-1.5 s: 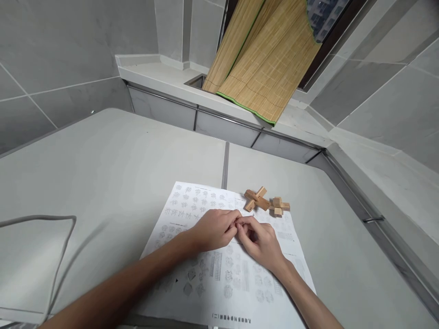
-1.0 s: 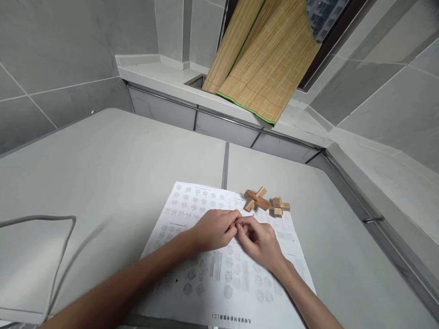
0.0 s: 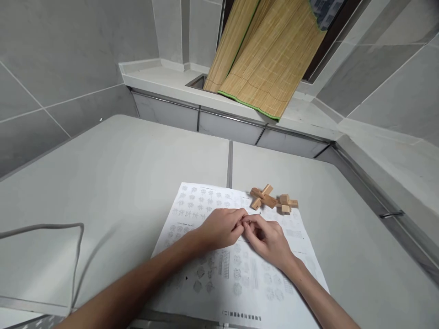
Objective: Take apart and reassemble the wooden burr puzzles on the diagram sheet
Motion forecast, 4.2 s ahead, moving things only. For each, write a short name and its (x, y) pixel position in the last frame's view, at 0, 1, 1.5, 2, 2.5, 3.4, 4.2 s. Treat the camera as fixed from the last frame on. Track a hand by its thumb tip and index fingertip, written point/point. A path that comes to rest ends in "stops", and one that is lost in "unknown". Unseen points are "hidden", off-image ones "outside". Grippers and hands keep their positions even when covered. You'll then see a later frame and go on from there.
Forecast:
light wooden burr puzzle: (286, 204) (286, 204) (285, 202) (285, 201) (283, 198) (235, 229) (224, 226)
left hand: (240, 225)/(240, 230) (236, 219)/(245, 218) (234, 215)/(242, 212) (234, 213)/(240, 210) (237, 206)/(237, 204) (254, 244)/(234, 221) (236, 235)/(220, 223)
right hand: (247, 226)/(243, 227) (250, 222)/(243, 223) (289, 200)/(286, 199) (292, 194)/(291, 203) (295, 195)/(285, 203) (236, 245)/(233, 240) (231, 240)/(231, 217)

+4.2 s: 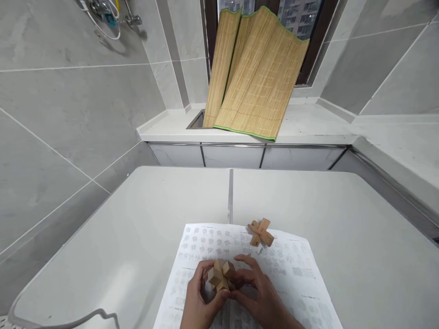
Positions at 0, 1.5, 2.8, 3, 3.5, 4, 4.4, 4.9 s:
light wooden burr puzzle: (221, 276) (215, 269) (198, 239) (196, 235) (191, 234) stops
brown wooden cross puzzle: (261, 233) (261, 233) (261, 233) (261, 233) (261, 233) (260, 231) (258, 232) (249, 252)
left hand: (229, 288)/(222, 269) (222, 279)/(217, 255) (206, 241)/(206, 227) (204, 238)/(204, 224) (232, 229)/(235, 224) (241, 230)/(240, 234) (239, 229)/(239, 229) (239, 261)/(261, 240)
right hand: (228, 291)/(230, 263) (240, 285)/(229, 256) (240, 289)/(230, 261) (239, 282)/(231, 271) (259, 244)/(251, 255) (268, 234)/(266, 248) (261, 240)/(266, 257) (257, 266)/(262, 285)

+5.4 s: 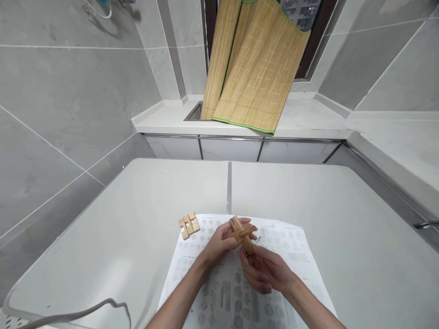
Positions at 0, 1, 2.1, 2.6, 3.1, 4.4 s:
left hand: (236, 244)/(251, 221) (238, 243)/(244, 216) (260, 260)/(246, 218) (258, 253)/(246, 217) (253, 250)/(245, 216) (241, 224)/(246, 217)
right hand: (251, 244)/(245, 264) (249, 237)/(243, 259) (255, 230)/(255, 246) (253, 227)/(251, 237) (255, 229)/(247, 224) (256, 236)/(249, 223)

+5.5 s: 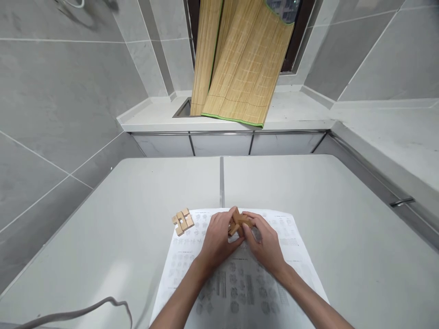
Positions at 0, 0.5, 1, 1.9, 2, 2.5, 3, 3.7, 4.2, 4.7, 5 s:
brown C-notched wooden piece: hidden hidden (220, 208) (201, 222) (197, 218) stops
brown slotted wooden piece: hidden hidden (233, 227) (232, 229) (232, 231) (235, 252) (245, 258) (210, 220) (203, 219) stops
brown notched wooden piece: hidden hidden (228, 229) (227, 231) (226, 232) (232, 251) (229, 258) (199, 245) (203, 243) (214, 216) (211, 216)
left hand: (241, 233)/(237, 209) (244, 233)/(231, 206) (225, 218)/(216, 197) (210, 228)/(207, 213) (221, 237)/(219, 225) (222, 240)/(221, 249) (216, 252)/(216, 263) (193, 254)/(197, 250) (201, 256)/(200, 249) (186, 264)/(191, 262) (192, 267)/(196, 267)
right hand: (246, 225)/(242, 225) (245, 221)/(240, 218) (241, 223)/(240, 223) (241, 225)/(240, 225) (240, 227)/(240, 227) (246, 251)/(229, 246) (243, 254)/(239, 251) (207, 218)/(208, 216) (199, 240)/(206, 251) (211, 210)/(219, 219) (216, 215)/(219, 222)

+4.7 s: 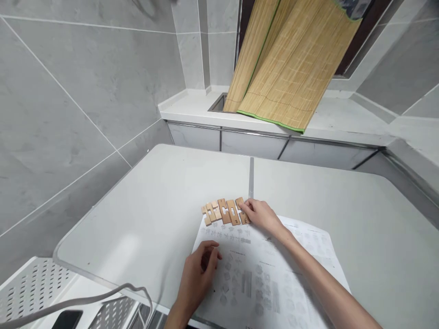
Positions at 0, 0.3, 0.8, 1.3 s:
left hand: (216, 249)/(219, 249) (220, 253)/(222, 254) (206, 267)/(210, 260) (200, 279)/(203, 269)
right hand: (241, 204)/(247, 214) (246, 210)/(247, 217) (308, 289)/(303, 292) (316, 303)/(310, 301)

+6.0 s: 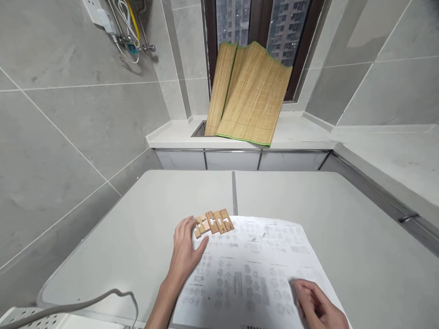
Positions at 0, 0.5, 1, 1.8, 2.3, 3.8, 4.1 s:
light wooden burr puzzle: (202, 225) (201, 225) (207, 235) (201, 231) (273, 278) (280, 275) (278, 274)
light notched wooden piece: hidden hidden hidden hidden (264, 281) (257, 275) (255, 276)
left hand: (204, 236)/(198, 222) (205, 231)/(200, 214) (215, 239)/(209, 220) (207, 236)/(198, 220) (281, 302)/(278, 259) (263, 294)/(258, 261) (267, 296)/(259, 262)

